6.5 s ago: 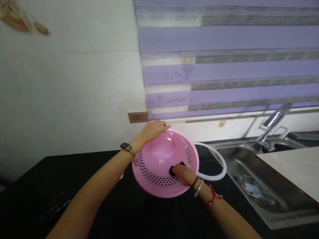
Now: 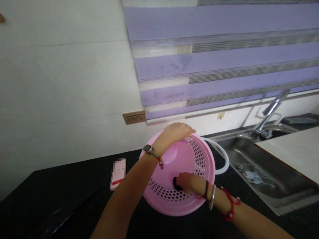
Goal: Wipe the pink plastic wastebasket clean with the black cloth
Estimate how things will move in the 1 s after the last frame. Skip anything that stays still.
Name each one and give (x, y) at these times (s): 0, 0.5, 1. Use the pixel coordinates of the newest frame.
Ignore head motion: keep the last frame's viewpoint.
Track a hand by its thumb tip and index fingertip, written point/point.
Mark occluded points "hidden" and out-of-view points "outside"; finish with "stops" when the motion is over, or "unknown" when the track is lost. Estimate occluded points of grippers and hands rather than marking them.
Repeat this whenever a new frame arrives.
pink plastic wastebasket: (177, 171) (175, 164) (175, 162)
black cloth: (177, 183) (175, 168) (174, 166)
right hand: (180, 186)/(180, 184) (169, 162)/(170, 158) (169, 172)/(170, 169)

